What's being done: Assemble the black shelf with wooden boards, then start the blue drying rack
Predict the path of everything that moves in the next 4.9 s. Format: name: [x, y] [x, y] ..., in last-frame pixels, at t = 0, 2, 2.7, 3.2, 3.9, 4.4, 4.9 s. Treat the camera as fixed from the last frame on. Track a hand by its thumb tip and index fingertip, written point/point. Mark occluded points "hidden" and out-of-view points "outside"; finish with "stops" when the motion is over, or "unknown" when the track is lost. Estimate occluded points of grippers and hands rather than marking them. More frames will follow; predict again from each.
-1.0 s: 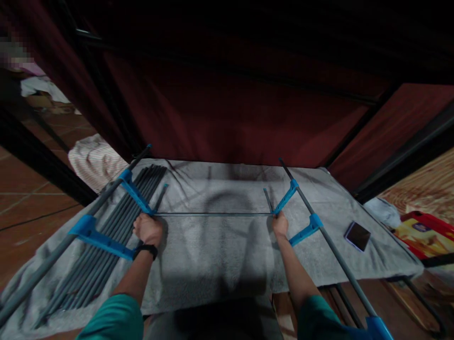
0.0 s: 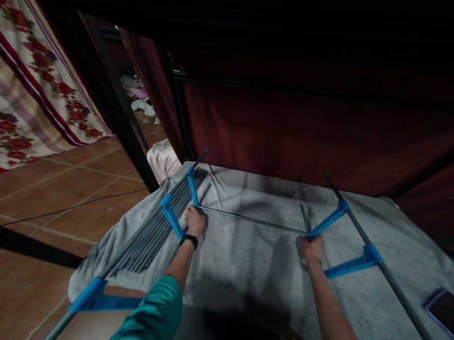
grey metal rod: hidden hidden hidden hidden [292, 135] [268, 209] [250, 243]
left hand: [198, 213]/[194, 208] [154, 249]/[158, 244] unknown
right hand: [307, 239]/[315, 236] [275, 264]/[274, 252] [274, 263]/[274, 252] [275, 263]/[274, 252] [277, 264]/[274, 252] [277, 261]/[273, 250] [290, 235]/[289, 228]

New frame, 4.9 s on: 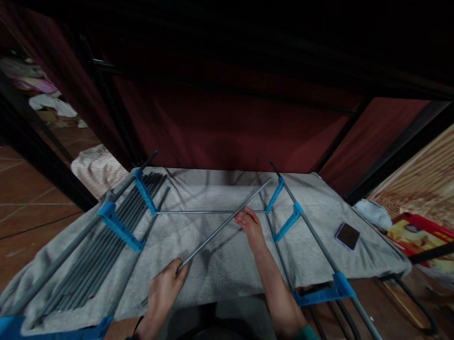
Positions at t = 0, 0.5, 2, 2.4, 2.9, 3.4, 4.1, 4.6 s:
grey metal rod: [215, 233] [203, 245] [207, 254] [205, 252] [201, 248] [183, 244] [167, 242] [151, 238]
left hand: [185, 265]/[183, 270] [166, 275]/[166, 275] [136, 256]/[137, 253] [150, 251]/[151, 247] [169, 246]/[170, 241] [171, 243]/[170, 237] [174, 241]/[171, 235] [191, 243]/[185, 235]
right hand: [244, 213]/[244, 209] [251, 211]/[252, 213] [261, 252]/[261, 249] [260, 251]/[261, 249] [258, 250]/[260, 248] [257, 250]/[258, 251] [255, 253]/[259, 250] [248, 255]/[250, 251]

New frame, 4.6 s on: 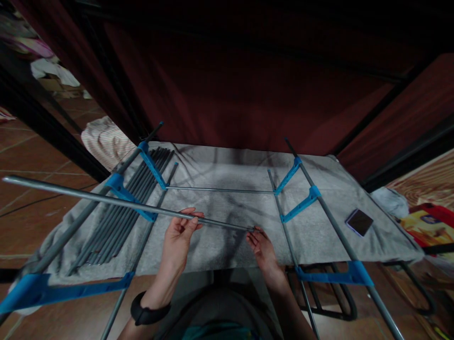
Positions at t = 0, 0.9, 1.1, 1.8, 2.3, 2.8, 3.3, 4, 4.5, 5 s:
grey metal rod: [160, 211] [146, 191] [142, 179] [189, 143] [244, 170] [225, 208] [213, 220] [214, 218] [224, 206] [221, 204]
left hand: [199, 219]/[193, 211] [211, 224]/[207, 217] [214, 227]/[211, 219] [213, 232]/[213, 221] [201, 233]/[204, 227] [183, 243]/[193, 232] [169, 245]/[182, 232] [178, 228]/[184, 224] [182, 219]/[187, 210] [186, 207]/[184, 206]
right hand: [254, 233]/[257, 229] [238, 236]/[234, 243] [234, 240]/[231, 246] [236, 240]/[233, 238] [241, 228]/[239, 227] [250, 204]/[249, 199] [250, 202]/[250, 200] [253, 208]/[254, 209] [255, 207]/[258, 207] [253, 205]/[256, 206]

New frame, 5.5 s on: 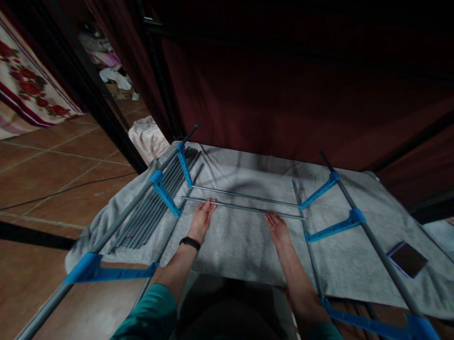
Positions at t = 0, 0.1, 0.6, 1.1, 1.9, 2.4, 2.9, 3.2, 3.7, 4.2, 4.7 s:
left hand: [211, 202]/[209, 203] [212, 203]/[210, 203] [212, 203]/[210, 205] [213, 204]/[211, 203] [213, 203]/[210, 202] [211, 202]/[210, 202] [216, 203]/[215, 203] [223, 203]/[221, 201] [224, 202]/[221, 200] [225, 203]/[222, 200] [230, 205]/[227, 202]
right hand: [273, 215]/[274, 214] [273, 215]/[275, 216] [273, 215]/[274, 213] [273, 216]/[275, 213] [274, 215]/[276, 213] [276, 216]/[280, 215] [275, 216]/[279, 216] [277, 216]/[280, 215] [279, 218]/[282, 218] [289, 226]/[294, 228] [294, 234]/[302, 234]

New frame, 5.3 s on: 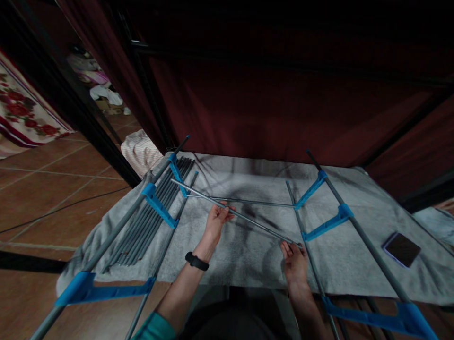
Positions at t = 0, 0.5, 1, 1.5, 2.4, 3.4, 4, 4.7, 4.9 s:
grey metal rod: [235, 212] [231, 203] [217, 188] [213, 173] [265, 139] [236, 202] [227, 212] [235, 213] [235, 213]
left hand: [230, 209]/[226, 204] [234, 203]/[229, 196] [236, 206]/[232, 197] [238, 206]/[235, 194] [222, 201]/[226, 191] [212, 213]/[224, 202] [213, 219]/[224, 211] [204, 216]/[203, 211] [203, 218]/[199, 208]
right hand: [291, 245]/[298, 244] [286, 244]/[290, 240] [261, 241]/[262, 240] [252, 243]/[250, 242] [254, 243]/[250, 239] [261, 226]/[260, 224] [275, 219]/[277, 216] [280, 214]/[281, 218] [280, 215]/[282, 219]

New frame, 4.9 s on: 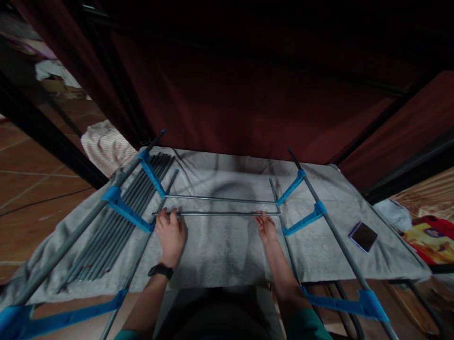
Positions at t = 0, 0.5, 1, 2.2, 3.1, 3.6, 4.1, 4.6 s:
left hand: [182, 221]/[178, 210] [180, 215]/[179, 216] [187, 212]/[185, 216] [202, 226]/[207, 227] [205, 227]/[209, 230] [204, 224]/[206, 223] [193, 214]/[191, 213] [190, 211]/[188, 214]

